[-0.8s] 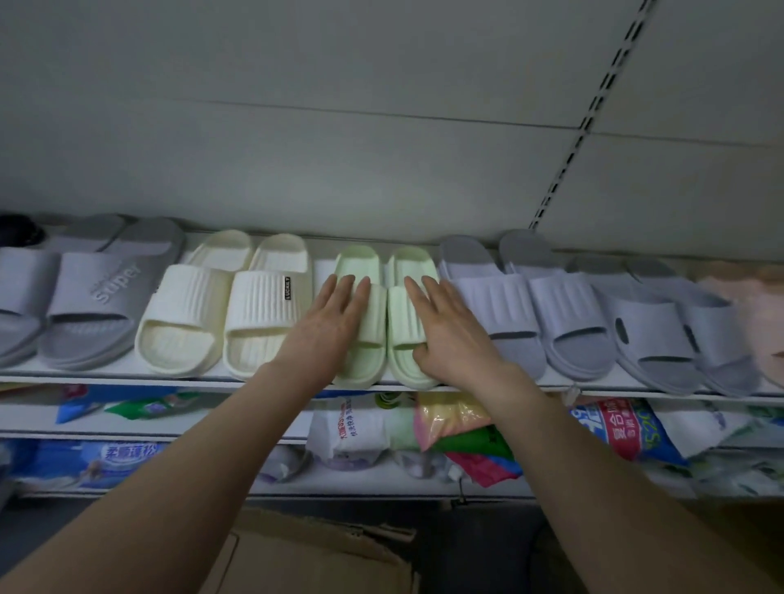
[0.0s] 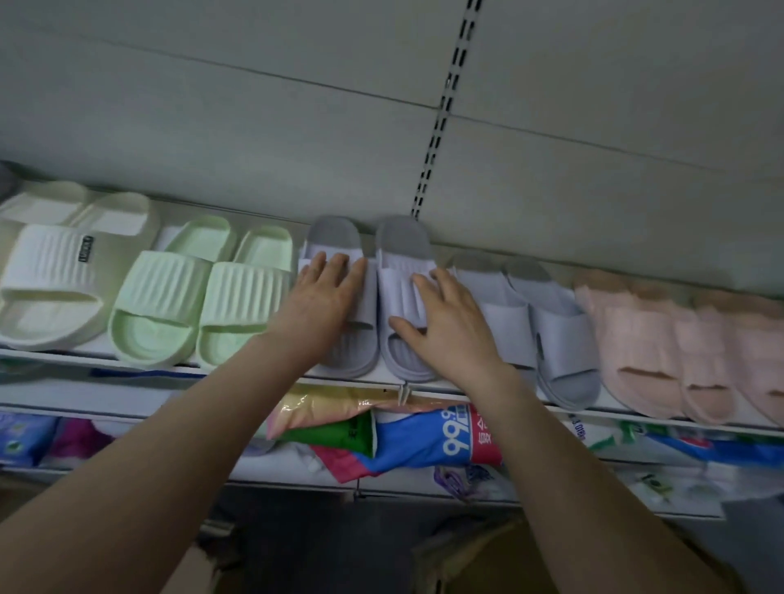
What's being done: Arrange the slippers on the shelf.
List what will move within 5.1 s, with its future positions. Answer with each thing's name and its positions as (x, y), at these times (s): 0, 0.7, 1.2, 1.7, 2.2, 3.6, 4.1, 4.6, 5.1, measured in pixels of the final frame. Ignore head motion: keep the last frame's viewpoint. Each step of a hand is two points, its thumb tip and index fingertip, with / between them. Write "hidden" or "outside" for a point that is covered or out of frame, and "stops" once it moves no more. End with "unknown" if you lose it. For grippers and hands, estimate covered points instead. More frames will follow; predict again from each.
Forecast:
lavender ribbed slipper: (337, 298) (353, 302) (338, 300) (338, 300) (338, 300) hidden hidden hidden hidden
lavender ribbed slipper: (407, 298) (423, 307) (425, 309) (425, 309) (425, 309) hidden hidden hidden hidden
smooth gray slipper: (497, 322) (497, 322) (498, 329) (506, 324) (500, 302) (500, 302) (500, 302) hidden hidden
pink ruched slipper: (633, 343) (633, 343) (633, 343) (633, 343) (629, 343) (652, 344) stops
pink ruched slipper: (756, 356) (756, 356) (756, 356) (756, 356) (756, 356) (780, 366) (777, 359) outside outside
left hand: (336, 326)/(350, 266) (351, 329)/(373, 264) (509, 337)/(528, 284) (513, 332)/(542, 281) (615, 393)/(628, 328) (783, 373)/outside (778, 389)/outside outside outside
right hand: (395, 316)/(417, 272) (417, 329)/(439, 271) (571, 370)/(572, 304) (599, 371)/(583, 308) (708, 382)/(727, 331) outside outside outside outside

